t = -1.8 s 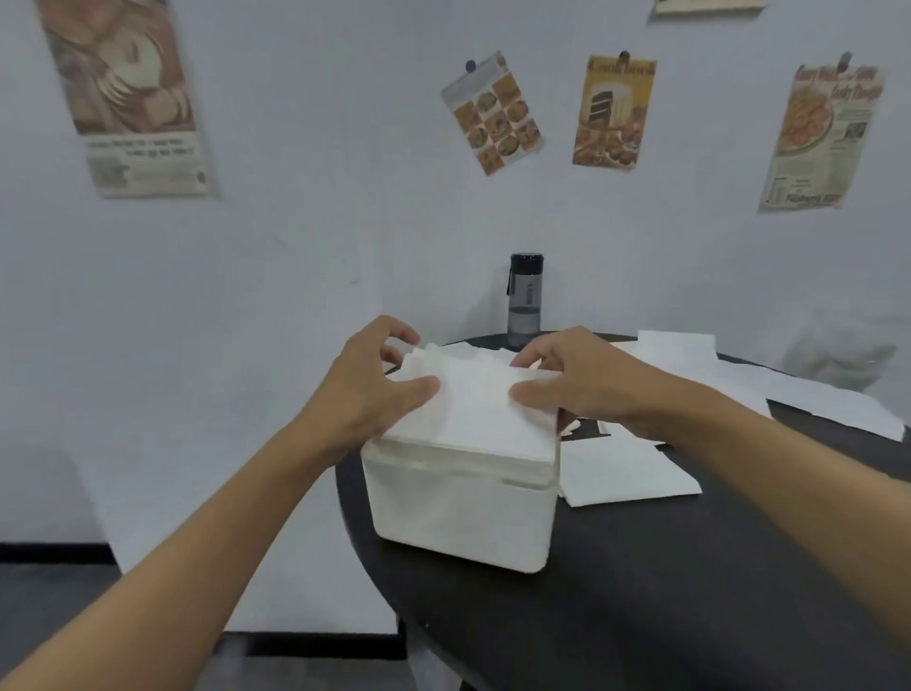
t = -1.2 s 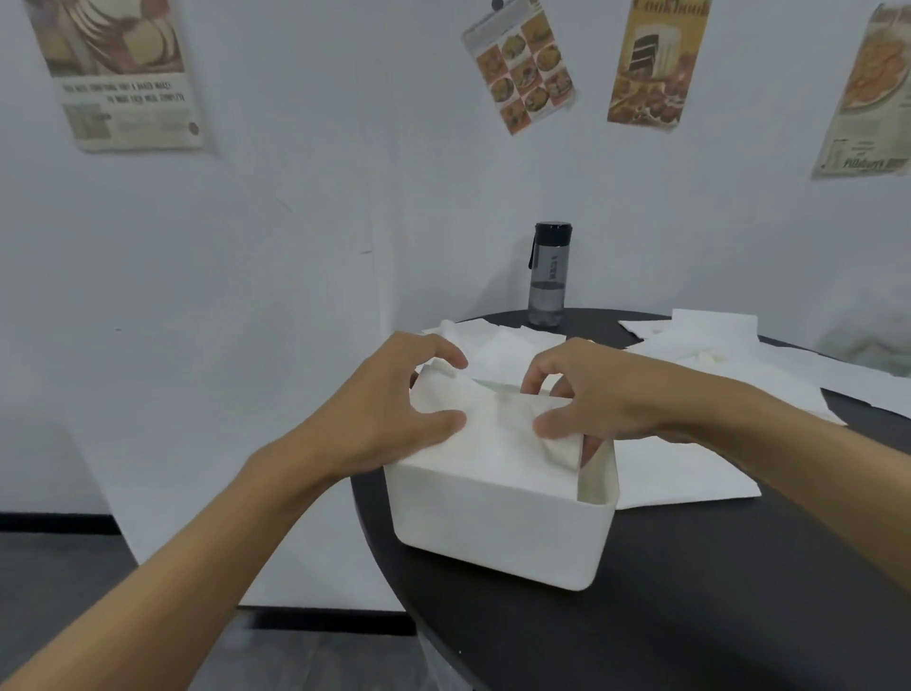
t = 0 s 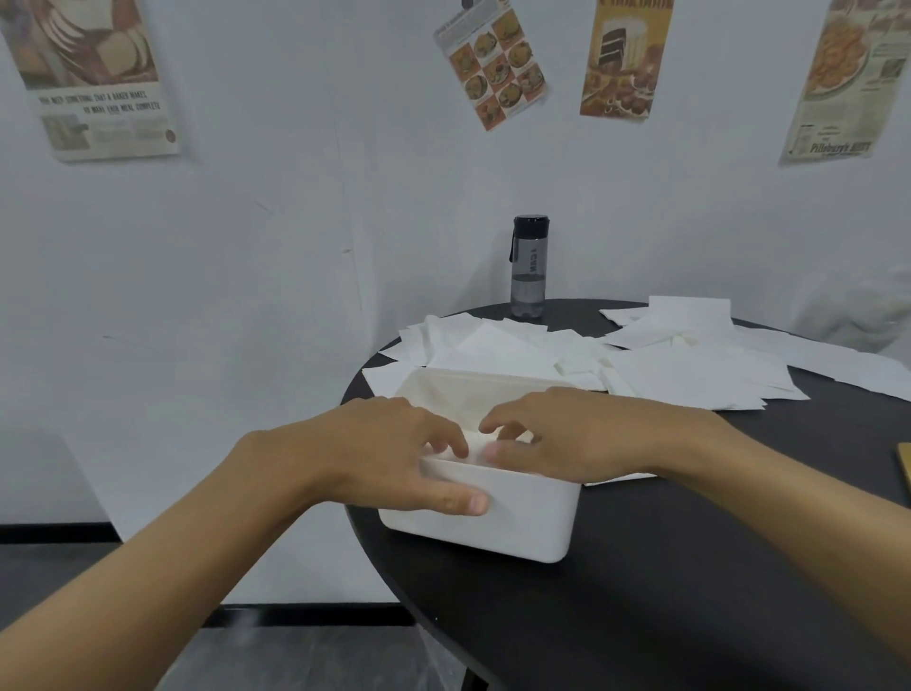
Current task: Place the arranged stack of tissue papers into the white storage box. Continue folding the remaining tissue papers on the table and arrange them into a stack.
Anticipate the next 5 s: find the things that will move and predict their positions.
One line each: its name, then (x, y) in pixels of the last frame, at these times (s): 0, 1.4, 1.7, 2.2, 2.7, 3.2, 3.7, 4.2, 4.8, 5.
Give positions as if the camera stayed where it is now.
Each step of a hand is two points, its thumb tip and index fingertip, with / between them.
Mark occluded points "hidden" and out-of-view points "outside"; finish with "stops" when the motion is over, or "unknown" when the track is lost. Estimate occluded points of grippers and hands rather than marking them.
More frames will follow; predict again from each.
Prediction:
white storage box: (481, 477) (899, 416) outside (884, 421) stops
white tissue sheet: hidden hidden hidden hidden (523, 410) (523, 410) (532, 403) (558, 404) (569, 515) (571, 531)
left hand: (489, 504)/(472, 457) outside/(877, 406) outside/(882, 414) (758, 425)/(745, 391) (524, 443)/(519, 423) (513, 430)/(511, 439) (525, 423)/(527, 428) (525, 375)/(525, 382) (510, 458)/(508, 446) (514, 465)/(510, 460)
right hand: (477, 446)/(471, 431) outside outside outside/(908, 396) (572, 445)/(559, 424) (577, 442)/(563, 422) (555, 448)/(553, 408) (601, 375)/(590, 376) (612, 486)/(595, 451) (607, 507)/(597, 470)

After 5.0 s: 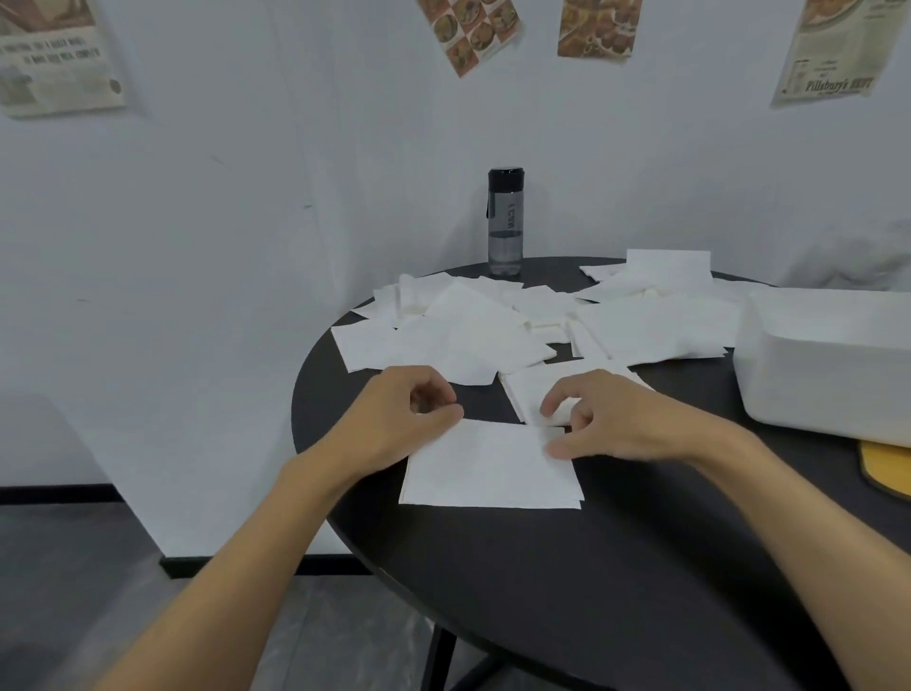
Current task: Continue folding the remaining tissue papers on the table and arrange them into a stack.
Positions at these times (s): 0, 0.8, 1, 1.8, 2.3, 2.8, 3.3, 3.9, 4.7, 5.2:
white tissue sheet: (470, 336) (473, 334) (486, 313) (523, 357) (485, 377) (493, 433) (491, 471) (496, 481) stops
white tissue sheet: hidden hidden hidden hidden hidden (433, 349) (433, 349) (433, 349) (477, 336) (491, 375)
left hand: (459, 410)/(454, 406) (453, 353)/(463, 331) (458, 328)/(478, 308) (453, 344)/(451, 323) (406, 347)/(432, 346) (440, 385)/(443, 354) (460, 424)/(469, 397) (473, 382)/(464, 383) (448, 282)/(457, 276) (426, 298)/(443, 294)
right hand: (545, 448)/(540, 415) (548, 370)/(540, 380) (551, 349)/(566, 313) (574, 335)/(552, 318) (563, 331)/(544, 347) (543, 402)/(542, 384) (536, 442)/(547, 425) (536, 383)/(535, 402) (560, 323)/(554, 305) (545, 360)/(541, 363)

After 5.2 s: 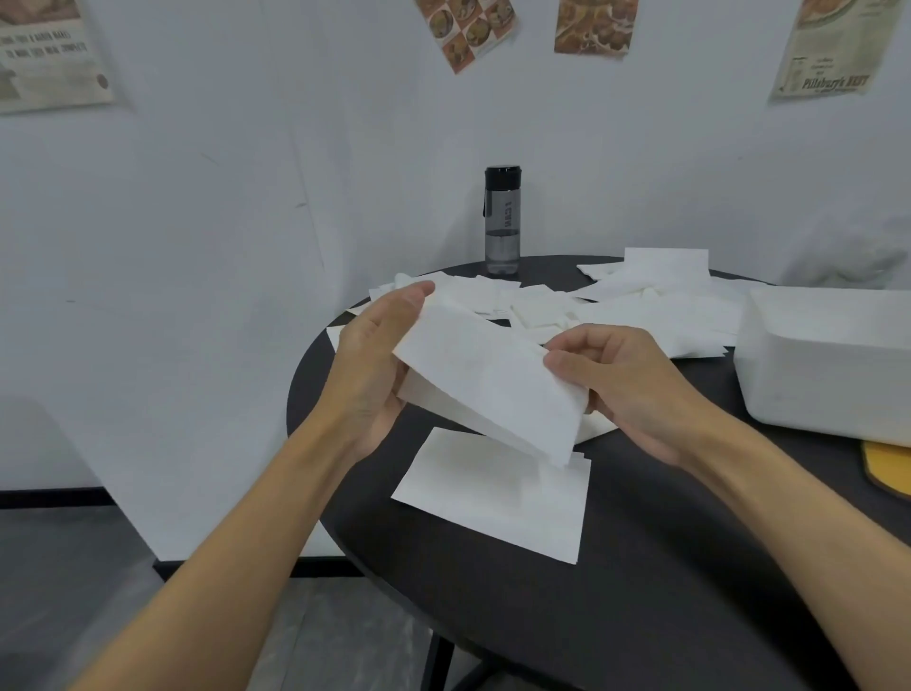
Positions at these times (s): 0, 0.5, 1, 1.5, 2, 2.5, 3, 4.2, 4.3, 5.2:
white tissue sheet: (491, 378) (497, 480) (500, 496) (495, 485) stops
white tissue sheet: (467, 336) (467, 336) (467, 336) (467, 336) (467, 336) (463, 331) (489, 353) (506, 342) (509, 333) (555, 313)
left hand: (424, 299)/(442, 295) (441, 408)/(443, 362) (466, 466)/(470, 449) (452, 378)/(456, 390) (456, 377)/(470, 376) (454, 372)/(479, 353) (458, 351)/(464, 348) (471, 336)/(475, 317) (464, 328)/(467, 301) (516, 336)/(516, 300)
right hand: (546, 361)/(542, 365) (550, 457)/(561, 444) (525, 463)/(551, 440) (494, 389)/(504, 414) (499, 383)/(521, 411) (522, 354)/(516, 379) (557, 333)/(532, 349) (575, 309)/(561, 311) (594, 289)/(581, 289) (600, 277)/(588, 249)

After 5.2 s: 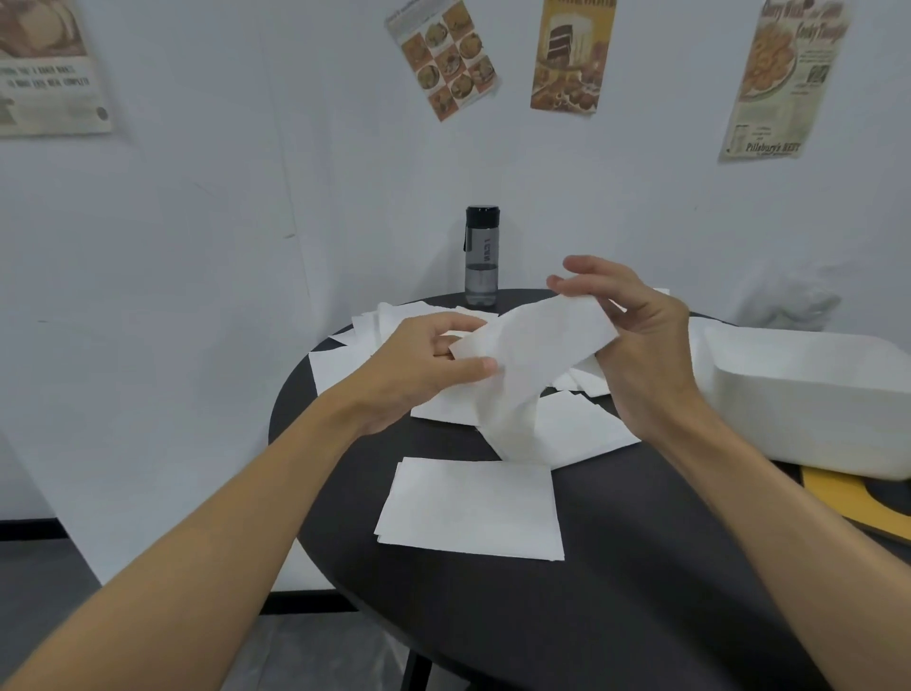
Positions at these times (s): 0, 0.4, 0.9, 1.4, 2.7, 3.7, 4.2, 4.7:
white tissue sheet: (530, 349) (519, 361) (478, 501) (475, 510) (475, 510) (475, 510) hidden hidden
white tissue sheet: hidden (472, 439) (472, 439) (471, 433) (496, 392) (485, 429) (479, 506) (479, 506)
left hand: (495, 367)/(495, 333) (464, 331)/(469, 315) (434, 455)/(441, 436) (407, 410)/(421, 414) (423, 381)/(442, 363) (426, 364)/(422, 352) (427, 434)/(427, 425) (446, 417)/(451, 406)
right hand: (570, 316)/(559, 292) (573, 316)/(564, 288) (530, 477)/(530, 463) (545, 430)/(527, 431) (557, 352)/(577, 378) (537, 402)/(538, 390) (527, 460)/(534, 444) (517, 433)/(517, 414)

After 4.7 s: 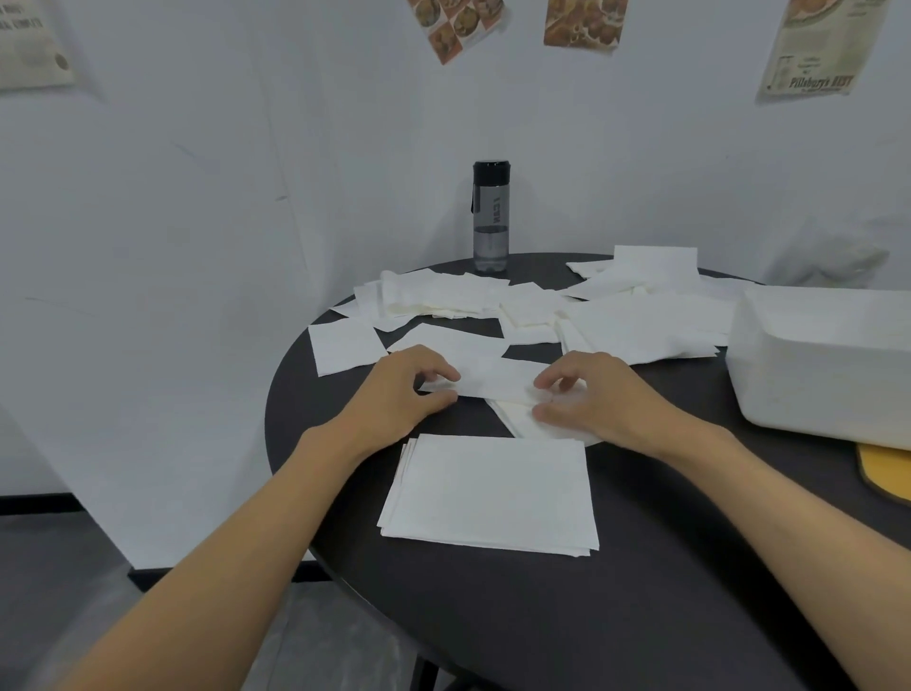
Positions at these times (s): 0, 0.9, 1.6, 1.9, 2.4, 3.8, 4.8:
white tissue sheet: (495, 379) (494, 351) (491, 468) (491, 486) (488, 510) stops
white tissue sheet: (527, 419) (527, 419) (527, 419) (527, 419) (559, 402) stops
left hand: (454, 393)/(460, 381) (453, 330)/(455, 338) (448, 407)/(454, 391) (449, 438)/(455, 428) (508, 393)/(502, 397) (491, 382)/(493, 370) (518, 437)/(516, 407)
right hand: (532, 410)/(532, 389) (572, 325)/(566, 331) (544, 430)/(534, 411) (543, 456)/(535, 427) (569, 407)/(598, 363) (590, 387)/(599, 342) (606, 428)/(589, 415)

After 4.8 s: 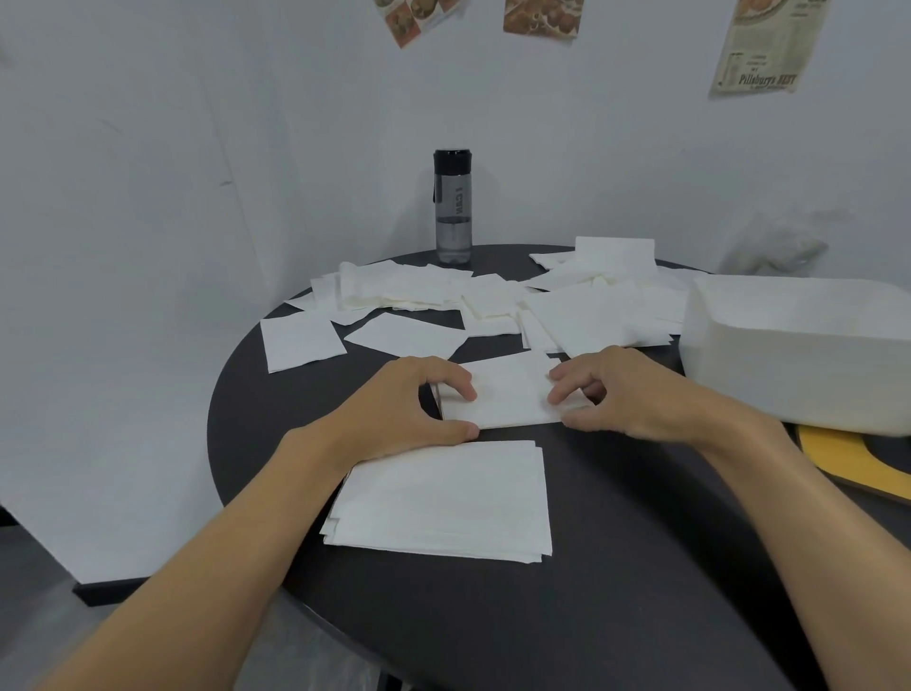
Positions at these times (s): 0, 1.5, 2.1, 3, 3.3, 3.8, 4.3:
white tissue sheet: (507, 389) (546, 308) (536, 349) (484, 354) (448, 463) (437, 474) (467, 494)
left hand: (475, 430)/(474, 399) (477, 334)/(489, 307) (471, 297)/(480, 274) (407, 307)/(407, 275) (377, 436)/(387, 406) (356, 439)/(365, 436) (431, 485)/(449, 452)
right hand: (563, 417)/(547, 405) (629, 278)/(606, 286) (609, 286)/(624, 243) (544, 322)/(522, 314) (487, 422)/(475, 418) (483, 428)/(483, 413) (540, 430)/(536, 424)

